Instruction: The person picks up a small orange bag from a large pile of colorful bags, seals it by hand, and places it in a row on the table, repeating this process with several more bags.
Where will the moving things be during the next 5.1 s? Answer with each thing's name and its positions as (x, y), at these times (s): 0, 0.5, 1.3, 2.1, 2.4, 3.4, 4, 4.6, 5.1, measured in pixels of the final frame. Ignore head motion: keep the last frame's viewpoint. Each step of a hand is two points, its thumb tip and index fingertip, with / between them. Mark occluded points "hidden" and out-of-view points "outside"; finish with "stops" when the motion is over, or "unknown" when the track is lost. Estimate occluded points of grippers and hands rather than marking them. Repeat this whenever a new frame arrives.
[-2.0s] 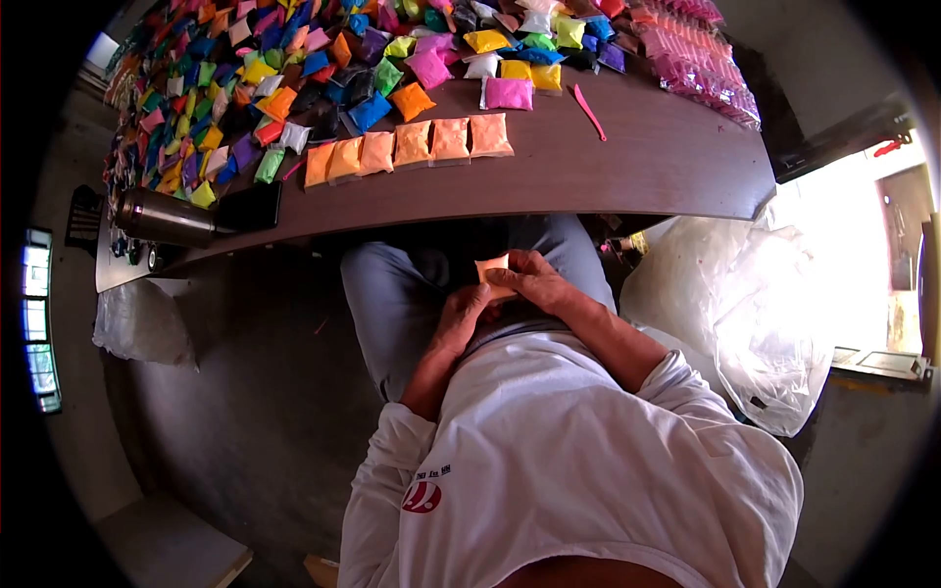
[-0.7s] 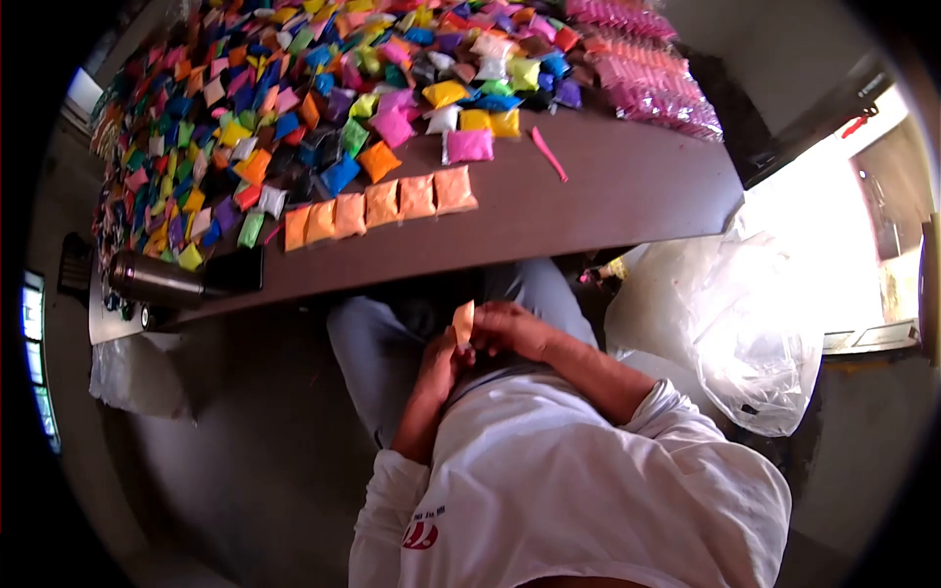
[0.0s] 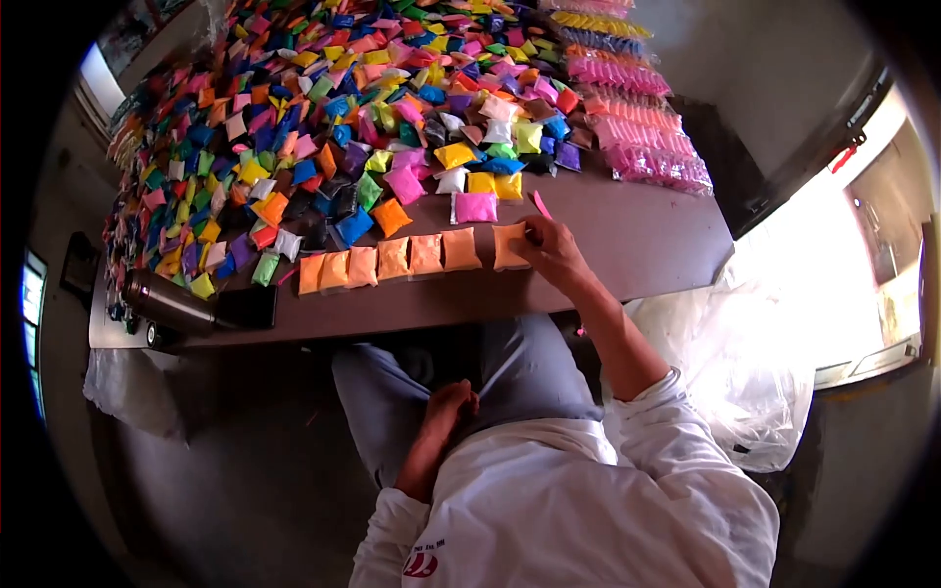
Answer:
small orange bag: (510, 245) (497, 245) hidden (488, 246) stops
right hand: (514, 243)/(519, 229) (505, 247)/(514, 224) (471, 250)/(470, 233) (402, 259)/(398, 242) (398, 263)/(390, 247) (316, 294)/(307, 272) (311, 287)/(308, 278) (410, 182)/(412, 170) (513, 122)/(515, 110)

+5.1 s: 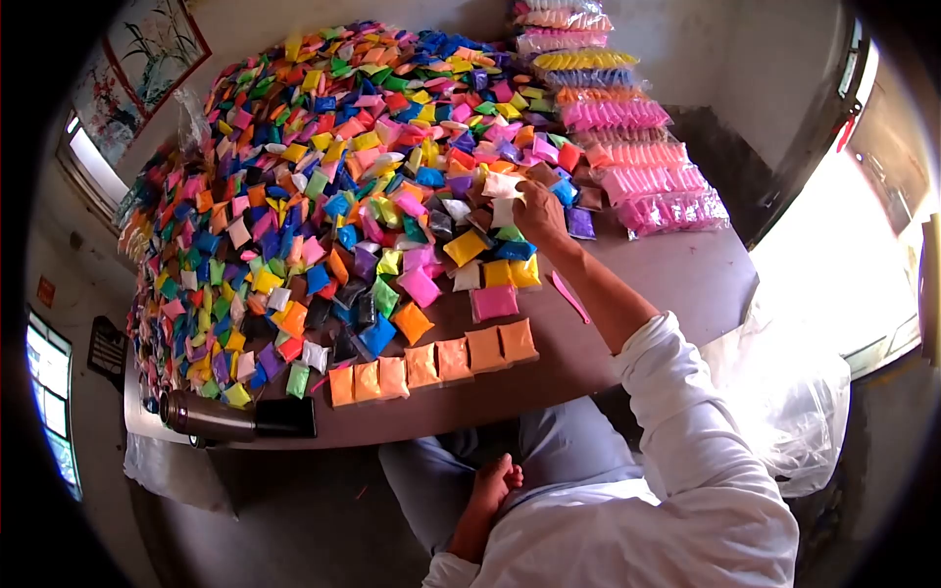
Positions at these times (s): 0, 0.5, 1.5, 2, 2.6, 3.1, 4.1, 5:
small pale pink bag: (501, 185) (451, 203) stops
small yellowish-orange bag: hidden hidden (537, 269) (533, 446) (519, 453) (511, 453) (513, 458) (524, 447)
left hand: (506, 457)/(513, 465) (498, 447)/(504, 460) (499, 448)/(504, 459) (499, 456)/(508, 470) (506, 460)/(518, 468) (507, 464)/(519, 472) (525, 472)/(529, 475) (523, 469)/(527, 481)
right hand: (518, 201)/(518, 187) (460, 211)/(465, 197) (535, 251)/(526, 243) (528, 444)/(523, 445) (516, 461)/(517, 454) (512, 454)/(511, 453) (511, 467)/(511, 464) (526, 444)/(528, 453)

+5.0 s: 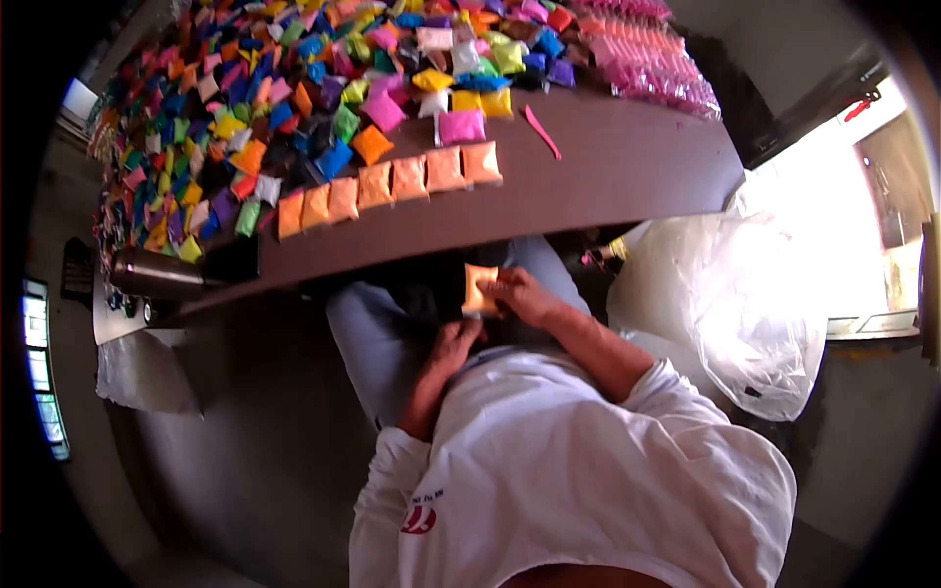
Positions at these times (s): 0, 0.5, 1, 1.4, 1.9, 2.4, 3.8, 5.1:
small yellowish-orange bag: (479, 290) (524, 188) (522, 161) (522, 158) (512, 50) (509, 34) hidden hidden
left hand: (477, 319)/(480, 337) (468, 310)/(475, 328) (468, 307)/(475, 325) (462, 309)/(470, 329) (433, 299)/(445, 315) (386, 276)/(400, 289) (437, 302)/(432, 289) (420, 294)/(430, 310)
right hand: (481, 285)/(483, 299) (531, 188)/(532, 170) (528, 157)/(534, 163) (533, 149)/(535, 155) (523, 46)/(522, 54) (520, 32)/(519, 35) (473, 4)/outside (453, 290)/(453, 281)

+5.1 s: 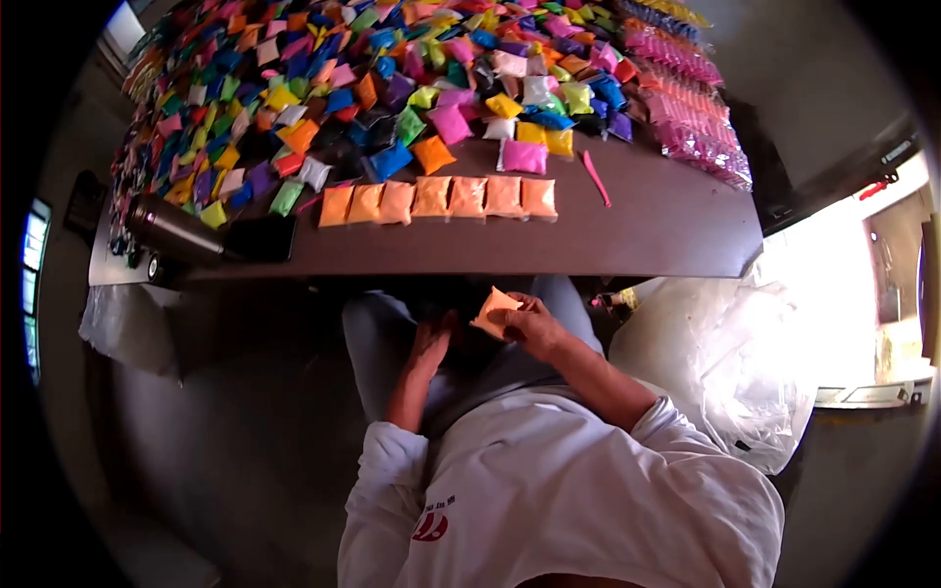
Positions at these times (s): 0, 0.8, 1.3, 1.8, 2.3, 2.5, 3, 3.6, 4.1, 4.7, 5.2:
small orange bag: (497, 312) (483, 315) (484, 316) (479, 314) (484, 313) (487, 314) (480, 321) (485, 316) (489, 319) (591, 212) (577, 202)
left hand: (451, 311)/(456, 328) (471, 322)/(477, 338) (474, 324)/(476, 342) (470, 320)/(470, 345) (468, 318)/(475, 343) (464, 315)/(477, 343) (466, 318)/(479, 338) (476, 323)/(478, 339) (486, 328)/(480, 340) (490, 337)/(474, 346) (489, 338)/(474, 346)
right hand: (493, 314)/(492, 306) (484, 310)/(478, 313) (483, 313)/(479, 316) (491, 303)/(478, 305) (483, 311)/(483, 310) (481, 311)/(483, 310) (477, 313)/(477, 319) (482, 317)/(483, 321) (481, 320)/(490, 324) (597, 212)/(610, 188) (593, 221)/(601, 205)

